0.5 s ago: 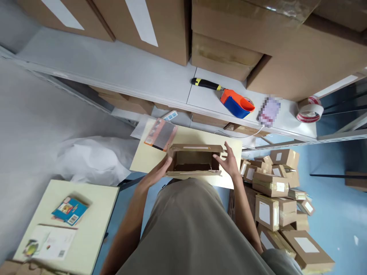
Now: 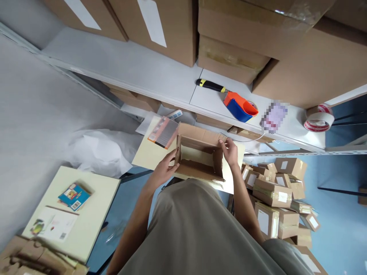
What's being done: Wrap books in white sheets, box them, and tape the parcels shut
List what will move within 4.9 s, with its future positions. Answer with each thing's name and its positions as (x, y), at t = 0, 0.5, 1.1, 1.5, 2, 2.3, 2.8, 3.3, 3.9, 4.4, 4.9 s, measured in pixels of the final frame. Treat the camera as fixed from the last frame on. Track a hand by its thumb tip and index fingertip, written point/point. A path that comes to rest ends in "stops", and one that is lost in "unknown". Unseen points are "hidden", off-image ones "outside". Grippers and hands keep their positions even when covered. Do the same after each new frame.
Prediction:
small cardboard box with white labels: (200, 154) (202, 162) (203, 155) (204, 156) (204, 157) (204, 158) (203, 157) (205, 160) stops
orange and blue tape dispenser: (240, 107) (240, 107) (240, 107) (240, 107) (240, 107) (240, 107) (240, 107) (237, 106) (221, 135) (201, 154) (193, 164)
left hand: (179, 163)/(178, 148) (190, 179)/(191, 159) (185, 152)/(181, 148) (183, 153)/(186, 146) (186, 153)/(183, 140) (186, 153)/(189, 146) (185, 149)/(185, 147) (214, 121)/(219, 120) (205, 148)/(206, 146) (180, 147)/(188, 146) (180, 148)/(183, 152)
right hand: (220, 140)/(223, 146) (226, 153)/(225, 151) (223, 159)/(223, 153) (225, 156)/(227, 152) (225, 157)/(227, 154) (227, 157)/(228, 154) (225, 157)/(226, 155) (234, 110)/(238, 106) (212, 145)/(216, 139) (193, 162)/(199, 159) (188, 168)/(198, 172)

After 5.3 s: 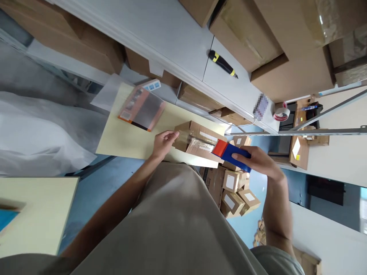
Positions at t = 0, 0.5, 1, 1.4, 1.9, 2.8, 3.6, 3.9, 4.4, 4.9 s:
small cardboard box with white labels: (198, 140) (198, 140) (194, 141) (198, 146) (202, 147) (205, 152) (195, 149) (194, 148) (194, 149) (199, 149)
orange and blue tape dispenser: (231, 154) (214, 142) (210, 142) (208, 142) (226, 150) (213, 159) (230, 160) (232, 159) (218, 156) (223, 152)
left hand: (179, 132)/(177, 135) (182, 132)/(181, 134) (183, 136)/(180, 130) (198, 144)/(197, 130) (192, 146)/(198, 130) (195, 148)/(195, 143) (179, 139)/(179, 142) (178, 140)/(176, 142) (178, 140)/(176, 142) (186, 135)/(182, 129)
right hand: (230, 155)/(235, 160) (210, 140)/(227, 148) (204, 140)/(222, 147) (203, 141)/(220, 147) (222, 149)/(235, 155) (215, 159)/(218, 160) (228, 159)/(232, 163) (232, 159)/(236, 163) (219, 157)/(221, 157) (223, 154)/(225, 156)

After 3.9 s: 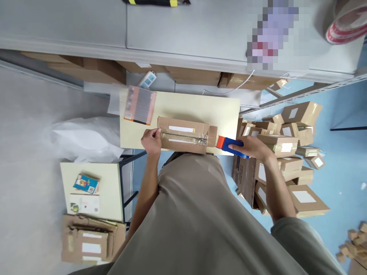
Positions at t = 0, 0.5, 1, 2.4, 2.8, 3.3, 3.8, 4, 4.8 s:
small cardboard box with white labels: (185, 135) (185, 136) (183, 137) (182, 135) (184, 135) (182, 119) (186, 122) (186, 123) (185, 125)
orange and blue tape dispenser: (232, 146) (216, 143) (222, 136) (204, 23) stops
left hand: (159, 129)/(160, 132) (160, 130)/(160, 132) (157, 124)/(152, 118) (166, 135)/(162, 131) (163, 132)/(164, 138) (157, 133)/(160, 131) (159, 128)/(162, 124) (162, 119)/(162, 111) (153, 138)/(148, 126)
right hand: (230, 146)/(239, 151) (215, 144)/(223, 143) (221, 140)/(227, 141) (199, 140)/(207, 135) (206, 137)/(205, 138) (209, 137)/(206, 136) (213, 133)/(211, 131) (210, 125)/(209, 124) (224, 140)/(223, 130)

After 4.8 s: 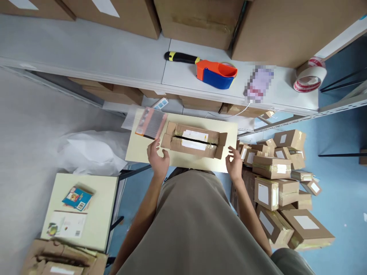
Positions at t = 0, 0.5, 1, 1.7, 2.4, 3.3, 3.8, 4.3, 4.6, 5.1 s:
small cardboard box with white labels: (194, 141) (195, 141) (193, 146) (193, 138) (177, 132) (164, 133) stops
gray and orange book: (151, 124) (151, 124) (151, 124) (151, 124) (151, 124) (155, 126) (158, 131) (161, 135) (156, 129) (149, 126)
white wrapping sheet: (131, 119) (131, 119) (131, 119) (131, 119) (131, 119) (131, 119) (135, 117) (146, 123) (140, 121) (123, 115)
left hand: (165, 150)/(163, 139) (184, 140)/(184, 139) (180, 146)/(180, 147) (178, 155)/(182, 154) (172, 150)/(175, 147) (133, 122)/(135, 115) (131, 123)/(132, 120) (148, 135)/(151, 131) (142, 135)/(144, 134) (131, 131)/(136, 125)
right hand: (227, 154)/(226, 147) (212, 141)/(211, 133) (210, 149)/(203, 136) (209, 128)/(209, 127) (189, 145)/(189, 142) (151, 134)/(153, 131) unknown

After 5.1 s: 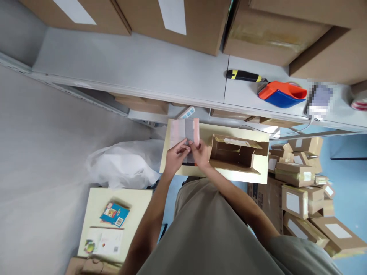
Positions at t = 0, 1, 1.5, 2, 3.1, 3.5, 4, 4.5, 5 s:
gray and orange book: (188, 137) (265, 156) (271, 158) (262, 158) (239, 142) (240, 145) (227, 149) (221, 152) (232, 149)
white wrapping sheet: (178, 131) (244, 145) (245, 148) (254, 152) (243, 151) (242, 152) (227, 153) (222, 155) (231, 154)
left hand: (191, 148)/(189, 141) (250, 154)/(244, 155) (239, 151)/(230, 151) (263, 170)/(263, 171) (225, 162)/(225, 133) (226, 160)/(222, 131) (225, 161)/(218, 132) (224, 157)/(215, 131) (219, 154)/(205, 136)
right hand: (190, 141)/(193, 146) (293, 166)/(284, 161) (298, 166)/(291, 168) (270, 167)/(269, 164) (252, 154)/(253, 150) (253, 155)/(252, 148) (239, 153)/(235, 150) (231, 154)/(227, 150) (248, 149)/(246, 139)

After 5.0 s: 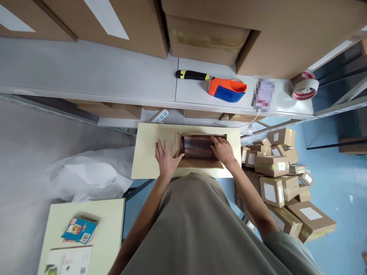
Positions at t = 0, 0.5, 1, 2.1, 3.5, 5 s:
small cardboard box with white labels: (201, 149) (201, 148) (199, 146) (201, 151) (151, 150) (186, 149)
orange and blue tape dispenser: (227, 89) (227, 89) (227, 89) (227, 89) (172, 154) (164, 153)
left hand: (184, 153)/(166, 137) (199, 165)/(192, 144) (183, 147)/(179, 136) (187, 135)/(189, 132) (151, 161)/(159, 155) (178, 148)/(180, 149)
right hand: (212, 145)/(210, 136) (216, 136)/(219, 126) (217, 147)/(215, 142) (221, 136)/(219, 135) (166, 165)/(175, 158) (161, 153)/(177, 158)

